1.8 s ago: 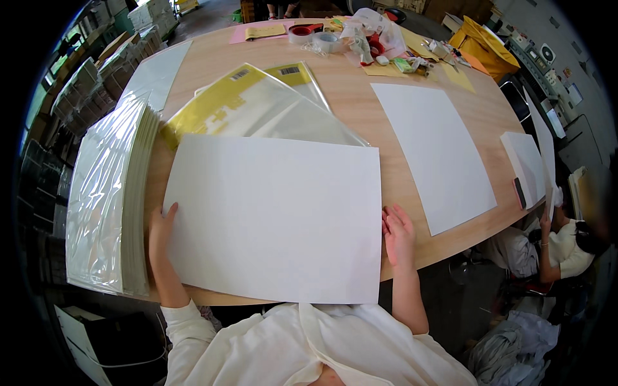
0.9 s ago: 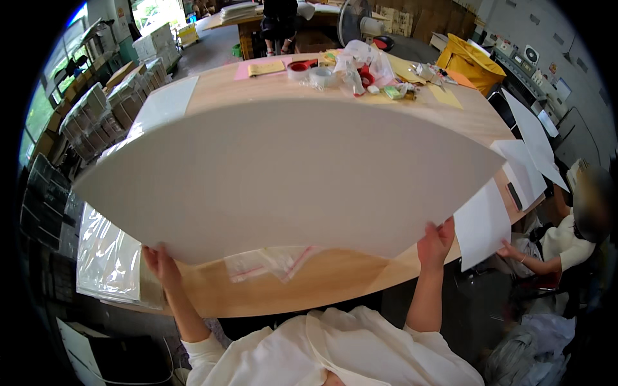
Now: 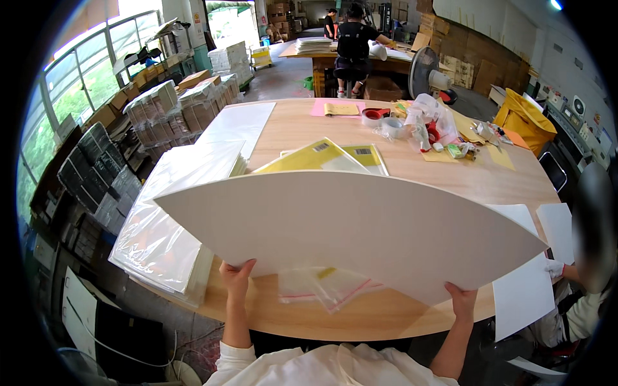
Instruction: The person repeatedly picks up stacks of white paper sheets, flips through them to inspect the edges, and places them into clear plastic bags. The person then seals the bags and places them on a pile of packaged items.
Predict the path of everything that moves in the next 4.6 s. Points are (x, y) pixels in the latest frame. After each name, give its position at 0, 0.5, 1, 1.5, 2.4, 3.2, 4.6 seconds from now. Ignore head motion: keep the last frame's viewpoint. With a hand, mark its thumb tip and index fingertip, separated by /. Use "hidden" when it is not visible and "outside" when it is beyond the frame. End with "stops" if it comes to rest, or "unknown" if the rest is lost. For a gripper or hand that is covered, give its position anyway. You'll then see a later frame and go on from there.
stack of white paper sheets: (348, 227) (406, 240) (418, 299) (418, 302) (403, 295) (409, 284) (397, 285)
clear plastic bag with yellow header: (323, 162) (323, 162) (332, 207) (328, 191) (327, 191) (322, 191) (322, 192)
left hand: (253, 260)/(244, 252) (301, 255)/(295, 244) (338, 257)/(323, 237) (319, 222)/(314, 202) (322, 223)/(324, 219) (323, 226)/(325, 221) (295, 246)/(295, 241)
right hand: (444, 286)/(456, 269) (483, 309)/(490, 294) (472, 354)/(475, 343) (470, 358)/(474, 348) (468, 345)/(471, 334) (468, 335)/(467, 326) (465, 336)/(458, 329)

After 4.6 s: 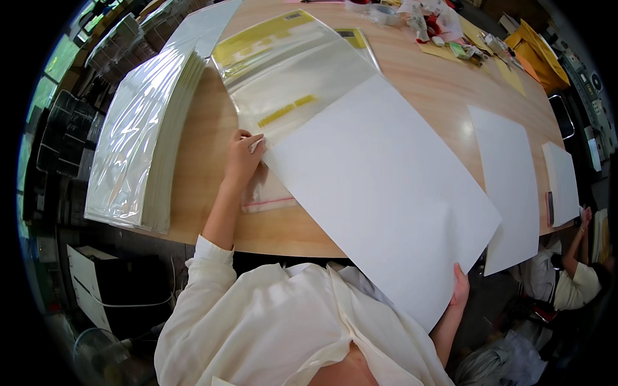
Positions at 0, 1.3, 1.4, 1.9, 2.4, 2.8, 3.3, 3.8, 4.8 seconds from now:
stack of white paper sheets: (384, 188) (382, 192) (382, 192) (381, 185) (398, 199) (386, 184) (391, 187) (387, 185) (355, 147)
clear plastic bag with yellow header: (292, 77) (294, 77) (293, 78) (296, 76) (305, 83) (303, 85) (308, 92) (313, 96) (320, 121)
left hand: (260, 143)/(261, 137) (258, 149)/(260, 141) (259, 150)/(261, 141) (300, 136)/(299, 114) (348, 156)/(352, 123) (352, 159)/(352, 124) (353, 165)/(362, 134) (355, 168)/(365, 136) (358, 172)/(368, 142)
right hand: (457, 264)/(451, 253) (448, 273)/(443, 260) (448, 272)/(443, 259) (441, 267)/(441, 254) (449, 287)/(454, 273) (443, 271)/(447, 258) (447, 278)/(451, 264) (447, 264)/(450, 252) (425, 225)/(426, 210)

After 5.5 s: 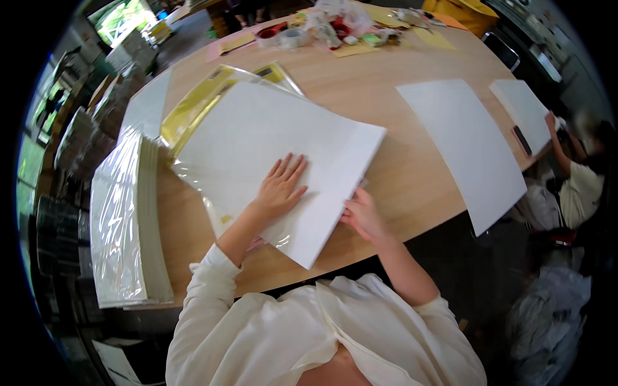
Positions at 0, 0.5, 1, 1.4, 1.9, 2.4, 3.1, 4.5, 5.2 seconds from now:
stack of white paper sheets: (275, 159) (262, 156) (249, 167) (241, 201) (237, 215) (243, 225) (256, 225) (244, 237) (236, 240)
clear plastic bag with yellow header: (266, 154) (260, 154) (249, 167) (241, 201) (237, 215) (243, 225) (256, 225) (244, 237) (236, 240)
left hand: (304, 186)/(304, 159) (307, 196)/(310, 171) (287, 214)/(298, 196) (239, 294)/(241, 298) (258, 294)/(258, 292) (247, 293)/(253, 295) (207, 302)/(209, 301) (206, 293)/(204, 293) (211, 286)/(197, 283)
right hand: (343, 199)/(340, 187) (317, 197)/(313, 186) (296, 222)/(291, 213) (280, 269)/(275, 264) (252, 292)/(249, 289) (255, 299)/(253, 300) (436, 271)/(438, 269) (356, 238)/(359, 238) (346, 238)/(350, 232)

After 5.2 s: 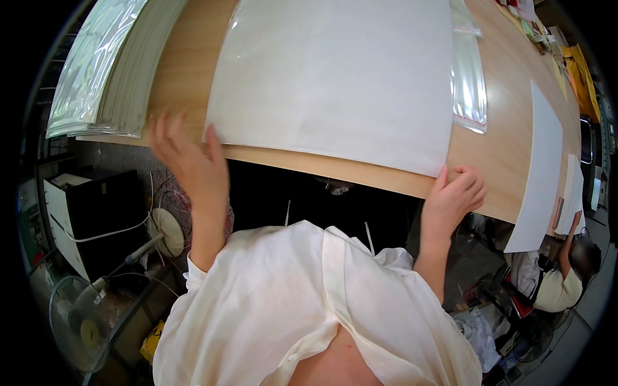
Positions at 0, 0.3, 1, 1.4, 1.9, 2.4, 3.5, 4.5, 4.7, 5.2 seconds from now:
stack of white paper sheets: (333, 69) (329, 63) (358, 26) outside (123, 15) (144, 10) (116, 2) stops
clear plastic bag with yellow header: (333, 69) (329, 63) (358, 26) outside (123, 15) (144, 10) (116, 2) stops
stack of white paper sheets: (541, 169) (541, 169) (541, 169) (541, 169) (541, 169) (541, 169) (541, 169) (560, 198) (573, 163) (524, 21)
left hand: (216, 128)/(195, 115) (282, 161)/(285, 112) (260, 55)/(232, 45) outside unknown
right hand: (446, 167)/(457, 166) (388, 180)/(399, 137) (448, 75)/(445, 63) (471, 27)/(483, 12) outside outside (509, 151)/(506, 143) (522, 267)/(526, 261) (521, 265)/(528, 257) (564, 181)/(572, 172)

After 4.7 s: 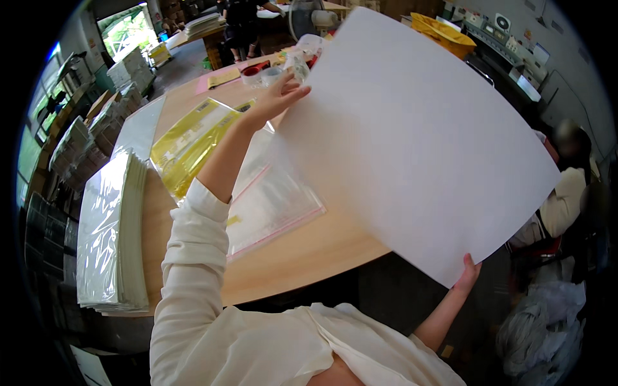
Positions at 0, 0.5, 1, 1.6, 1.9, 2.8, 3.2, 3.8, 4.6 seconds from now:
stack of white paper sheets: (420, 145) (194, 144) (167, 167) (229, 217) (200, 197) (248, 218) stops
left hand: (308, 93)/(295, 81) (168, 177)/(165, 172) (178, 224)/(175, 220) (179, 233)/(168, 225) (299, 227)/(298, 220) (264, 244)/(270, 214) (263, 245)/(268, 212) (261, 244)/(268, 212) (258, 242)/(269, 212)
right hand: (467, 255)/(475, 240) (408, 175)/(413, 158) (361, 179)/(365, 158) (335, 199)/(330, 195) (343, 196)/(314, 203) (262, 257)/(261, 211) stops

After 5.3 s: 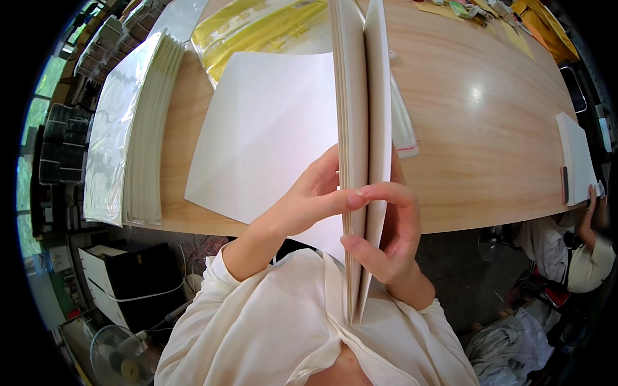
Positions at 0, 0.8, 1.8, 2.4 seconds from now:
stack of white paper sheets: (340, 143) (341, 140) (322, 146) (319, 18)
left hand: (363, 196)/(374, 147) (371, 202)/(379, 144) (355, 141)/(348, 132) (150, 73)/(134, 68)
right hand: (353, 238)/(366, 191) (363, 243)/(387, 183) (430, 162)/(433, 142) (533, 177)/(552, 153)

